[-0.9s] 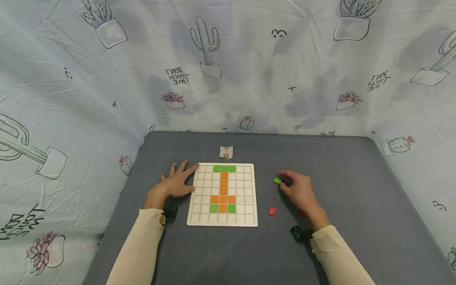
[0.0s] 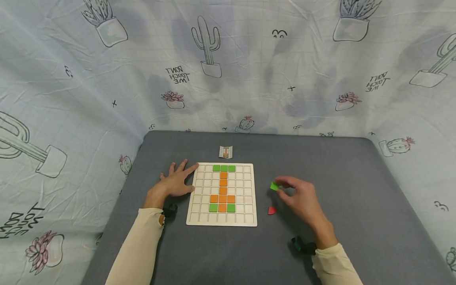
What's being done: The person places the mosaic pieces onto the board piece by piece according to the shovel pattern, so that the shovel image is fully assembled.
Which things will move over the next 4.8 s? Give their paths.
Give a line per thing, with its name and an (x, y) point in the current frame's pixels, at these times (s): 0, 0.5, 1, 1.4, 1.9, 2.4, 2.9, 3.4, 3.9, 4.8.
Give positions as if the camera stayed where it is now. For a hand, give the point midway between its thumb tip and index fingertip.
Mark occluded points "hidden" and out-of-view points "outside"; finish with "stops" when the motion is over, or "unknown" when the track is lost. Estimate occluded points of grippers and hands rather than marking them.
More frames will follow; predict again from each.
green square tile: (274, 187) (264, 190) (251, 195) (242, 198) (233, 204) (226, 212) (223, 217) stops
right hand: (276, 188) (265, 192) (250, 196) (242, 199) (232, 205) (224, 214) (221, 218) stops

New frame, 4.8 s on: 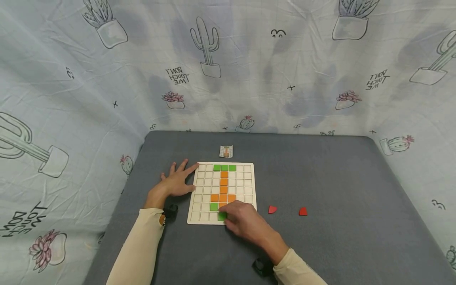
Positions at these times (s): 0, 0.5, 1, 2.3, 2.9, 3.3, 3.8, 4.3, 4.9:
red quarter-circle tile: (303, 211) (303, 211) (303, 211) (303, 211) (301, 212) (301, 212) (300, 211) (280, 200) (252, 197)
right hand: (219, 218) (232, 216) (258, 214) (303, 215) (298, 214) (300, 214) (299, 214) (279, 203) (251, 199)

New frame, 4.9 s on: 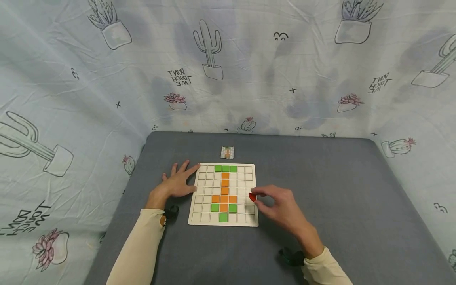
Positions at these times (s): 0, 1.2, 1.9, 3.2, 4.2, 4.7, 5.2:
red quarter-circle tile: (253, 197) (216, 213) (215, 218) stops
right hand: (251, 200) (211, 216) (210, 222) (227, 215) (266, 218) (277, 216) (272, 213)

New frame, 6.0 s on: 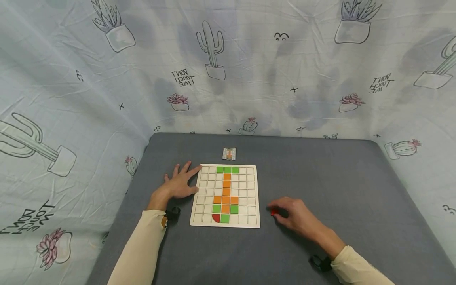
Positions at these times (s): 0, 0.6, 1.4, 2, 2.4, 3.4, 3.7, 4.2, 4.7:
red quarter-circle tile: (274, 212) (266, 212) (241, 213) (234, 217) stops
left hand: (196, 177) (197, 178) (196, 178) (197, 178) (197, 177) (196, 177) (197, 177) (192, 178) (183, 176)
right hand: (270, 213) (260, 215) (235, 215) (228, 221) (226, 223) (228, 220) (240, 212) (269, 194) (293, 186)

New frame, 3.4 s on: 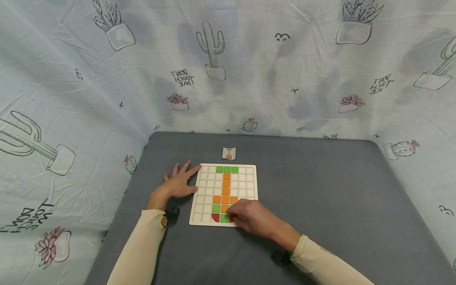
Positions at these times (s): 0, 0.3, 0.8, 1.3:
left hand: (195, 177) (197, 177) (192, 177) (182, 175)
right hand: (227, 220) (239, 212) (268, 194) (293, 186)

